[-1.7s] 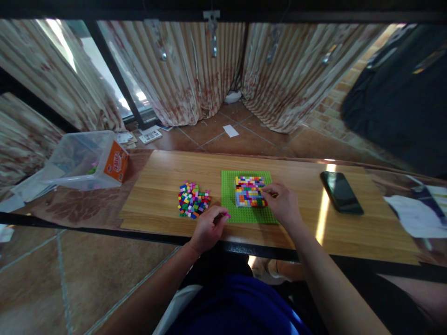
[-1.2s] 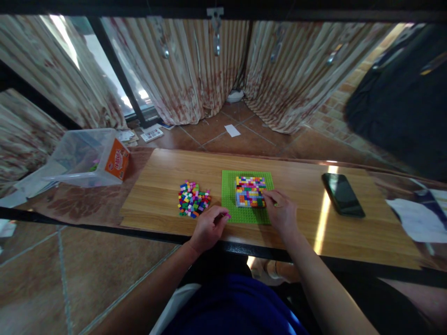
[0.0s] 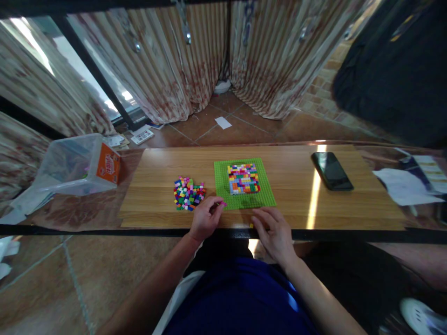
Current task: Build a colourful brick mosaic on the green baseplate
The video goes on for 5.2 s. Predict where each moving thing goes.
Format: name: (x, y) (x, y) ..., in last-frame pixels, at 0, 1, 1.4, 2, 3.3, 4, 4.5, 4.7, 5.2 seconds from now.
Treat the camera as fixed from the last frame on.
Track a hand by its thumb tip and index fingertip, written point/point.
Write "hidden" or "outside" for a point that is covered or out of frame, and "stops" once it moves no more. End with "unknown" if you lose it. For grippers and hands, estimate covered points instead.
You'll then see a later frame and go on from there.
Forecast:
small pink brick: (223, 204) (224, 204) (223, 204) (224, 204) (223, 202) (255, 179) stops
small yellow brick: (251, 225) (259, 180) (253, 178) (253, 177) hidden hidden hidden hidden hidden
right hand: (255, 219)/(251, 211) (260, 182)/(254, 180) (254, 178)/(252, 178) (253, 178)/(254, 176) (227, 206)/(222, 203) (258, 179)/(256, 180) (254, 178)/(256, 179) stops

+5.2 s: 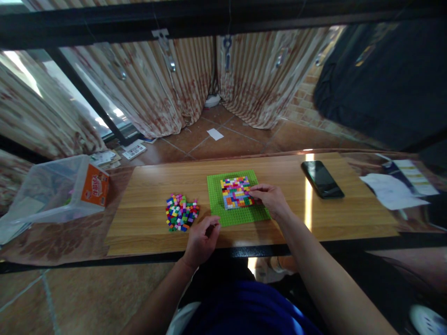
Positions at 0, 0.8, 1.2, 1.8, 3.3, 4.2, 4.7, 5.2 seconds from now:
left hand: (219, 226)/(222, 222) (212, 223)/(214, 220) (189, 209)/(195, 206) (197, 201)/(200, 204) (243, 187)/(250, 183) stops
right hand: (247, 192)/(250, 192) (271, 203)/(271, 202) stops

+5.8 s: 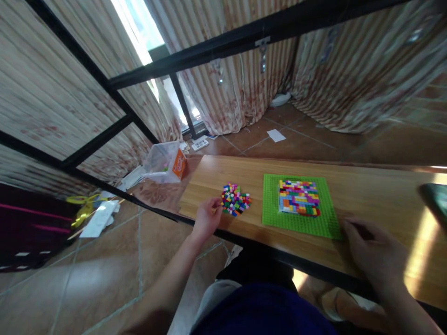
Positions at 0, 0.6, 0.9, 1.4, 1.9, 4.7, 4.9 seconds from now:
left hand: (220, 208)/(223, 202) (240, 195)/(237, 189) (240, 192)/(241, 192) (237, 204)/(237, 198) (240, 205)/(239, 200) unknown

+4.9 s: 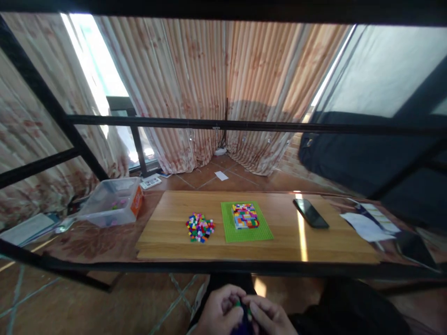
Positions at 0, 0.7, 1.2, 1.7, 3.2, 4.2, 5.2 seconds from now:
small green brick: (239, 302) (268, 270) (257, 216) (250, 213) hidden hidden hidden
small purple brick: hidden hidden hidden hidden (239, 242) (255, 217) (250, 215)
left hand: (249, 314)/(245, 301) (246, 276)/(247, 280) (239, 245)/(239, 252) (240, 245)/(240, 254) (239, 239)/(242, 240) (230, 229)/(228, 239) (232, 232)/(230, 241)
right hand: (249, 303)/(240, 313) (270, 267)/(265, 267) (258, 214)/(255, 216) (251, 213)/(249, 214) (244, 243)/(238, 240) (257, 216)/(254, 218) (251, 213)/(250, 214)

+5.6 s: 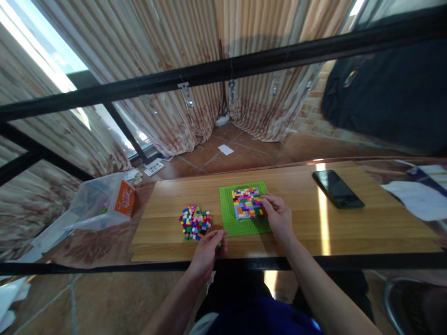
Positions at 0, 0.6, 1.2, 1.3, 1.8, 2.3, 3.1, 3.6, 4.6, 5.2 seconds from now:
small lime green brick: (220, 245) (234, 249) (234, 254) hidden hidden hidden hidden hidden hidden (227, 215)
left hand: (226, 231)/(227, 234) (241, 240)/(242, 234) (243, 241)/(244, 235) (243, 242)/(244, 235) (246, 244)/(249, 246) (248, 205)/(250, 207) (248, 203)/(250, 199) (248, 201)/(250, 200) (247, 208)/(251, 200) (229, 221)/(231, 209)
right hand: (262, 201)/(260, 201) (246, 242)/(238, 239) (243, 244)/(239, 246) (245, 241)/(241, 243) (250, 240)/(245, 243) (276, 223)/(272, 226) (284, 220)/(280, 223) (283, 218)/(278, 221) (280, 220)/(274, 221) (280, 221)/(276, 222)

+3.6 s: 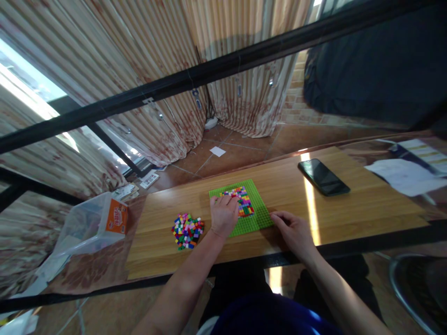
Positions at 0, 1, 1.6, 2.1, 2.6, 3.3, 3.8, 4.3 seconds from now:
small lime green brick: hidden hidden (216, 220) (222, 216) (230, 214) (236, 204) hidden hidden
left hand: (237, 203)/(239, 201) (237, 210)/(240, 201) (219, 225)/(219, 213) (228, 217)/(226, 215) (235, 216)/(233, 215) (239, 207)/(241, 207) (239, 206)/(243, 205) (238, 208)/(241, 202)

